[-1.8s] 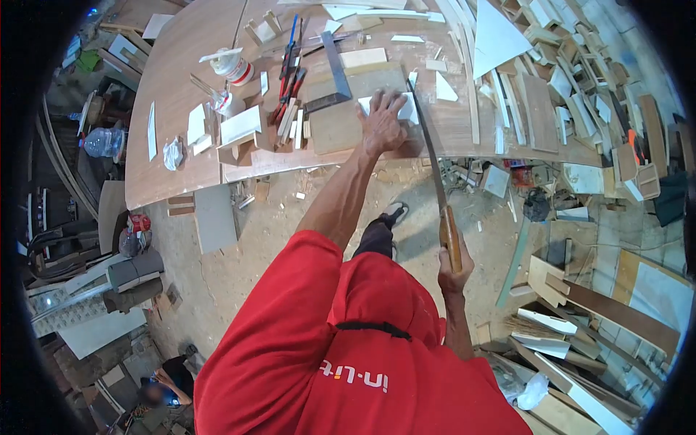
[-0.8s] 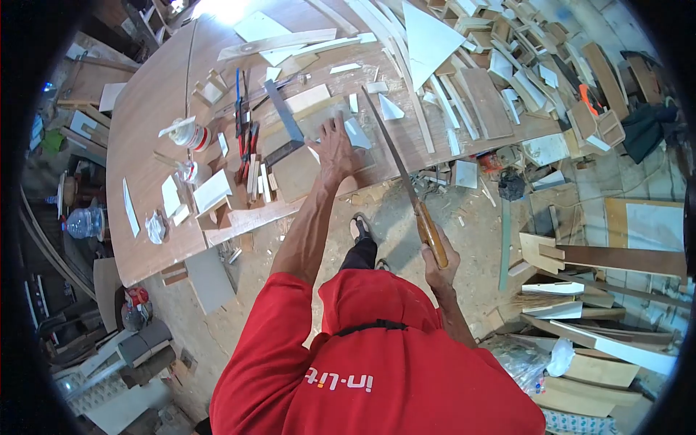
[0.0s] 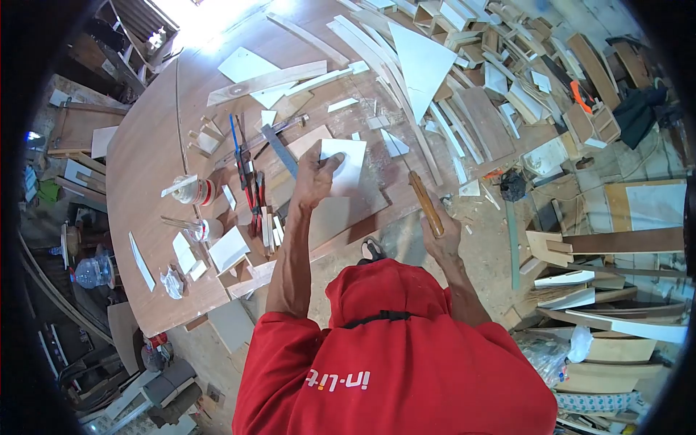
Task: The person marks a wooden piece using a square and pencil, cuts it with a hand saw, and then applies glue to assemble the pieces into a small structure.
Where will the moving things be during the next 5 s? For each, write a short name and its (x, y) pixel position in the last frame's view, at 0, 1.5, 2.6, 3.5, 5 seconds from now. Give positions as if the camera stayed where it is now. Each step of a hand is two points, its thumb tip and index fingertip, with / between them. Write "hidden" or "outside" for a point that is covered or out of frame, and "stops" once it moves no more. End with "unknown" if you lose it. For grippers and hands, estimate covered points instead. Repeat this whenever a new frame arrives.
hand saw with wooden handle: (411, 174) (381, 113) stops
white rectangular panel: (341, 166) (353, 178) (362, 176) (353, 186) (353, 186)
short pale wooden board: (308, 141) (308, 141) (308, 141) (308, 141) (320, 116)
left hand: (342, 161)/(341, 149) (359, 169)/(359, 151) (350, 158)/(343, 148) (313, 206)/(305, 191) (285, 145)/(274, 137)
right hand: (426, 220)/(430, 193) (386, 172)/(391, 135) (368, 152)/(372, 154) (330, 156)/(327, 142) (343, 111)/(342, 106)

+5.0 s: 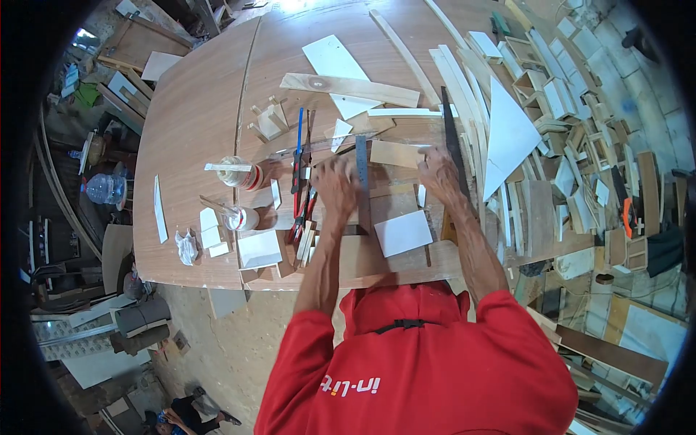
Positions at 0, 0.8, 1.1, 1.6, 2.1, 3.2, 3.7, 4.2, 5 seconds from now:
small white triangular piece: (341, 132) (350, 108) (352, 97) (417, 198) (401, 210) (370, 234) (422, 229) (449, 220) (428, 204)
long flat sanding block: (538, 217) (538, 217) (538, 217) (538, 217) (538, 217) (538, 217) (542, 215) (543, 217) (445, 227)
left hand: (353, 172)/(345, 159) (349, 120)/(330, 103) (363, 100)/(335, 79) (416, 198)/(396, 178) (385, 226)/(388, 227) (354, 233)/(362, 234) (415, 224)/(414, 219) (443, 218)/(445, 217) (427, 211)/(430, 209)
right hand: (423, 162)/(423, 154) (405, 250)/(410, 226) (407, 247)/(412, 224) (416, 216)/(415, 210) (401, 221)/(409, 206) (386, 236)/(392, 224) (530, 232)/(547, 225) (532, 232)/(552, 216) (450, 248)/(461, 222)

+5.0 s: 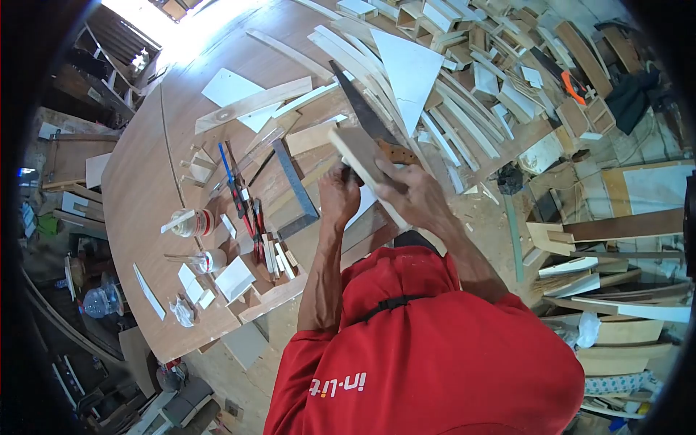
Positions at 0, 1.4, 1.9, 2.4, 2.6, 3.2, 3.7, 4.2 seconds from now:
small white triangular piece: (350, 164) (344, 170) (333, 161) (336, 165) (321, 158) (338, 167) (343, 172) (333, 168)
long flat sanding block: (370, 174) (363, 154) (364, 165) (371, 153) (365, 167) (362, 144) (352, 166) (373, 157)
left hand: (351, 170)/(354, 167) (334, 177)/(338, 170) (329, 168)/(330, 159) (325, 168)/(327, 168) (311, 165)/(313, 166) (328, 171)/(326, 170) (336, 171)/(337, 172) (328, 167)/(324, 166)
right hand: (379, 190)/(383, 162) (367, 162)/(373, 151) (376, 174)/(378, 159) (379, 161)/(384, 146) (378, 182)/(378, 163) (365, 166)/(366, 153) (362, 177)/(359, 161) (384, 167)/(374, 157)

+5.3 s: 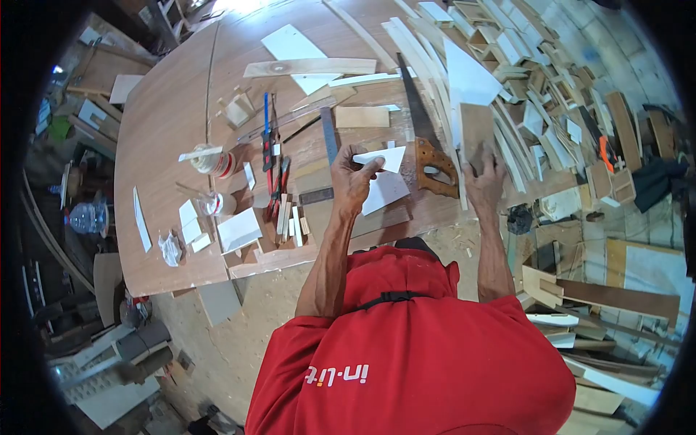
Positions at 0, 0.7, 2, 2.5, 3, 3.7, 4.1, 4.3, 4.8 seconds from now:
small white triangular piece: (385, 159) (367, 165) (267, 219) (276, 229) (264, 208) (245, 218) stops
long flat sanding block: (477, 145) (478, 159) (478, 159) (478, 159) (478, 159) hidden hidden hidden hidden
left hand: (381, 159)/(371, 151) (350, 163)/(353, 156) (272, 229)/(267, 230) (283, 238)/(277, 237) (244, 289)/(240, 286) (257, 319)/(258, 318) stops
right hand: (462, 165)/(484, 144) (415, 162)/(416, 139) (272, 211)/(261, 212) (278, 217)/(274, 221) (270, 202)/(271, 196) (249, 220)/(252, 214) (246, 222)/(249, 218) (250, 222)/(254, 217) (246, 221)/(254, 214)

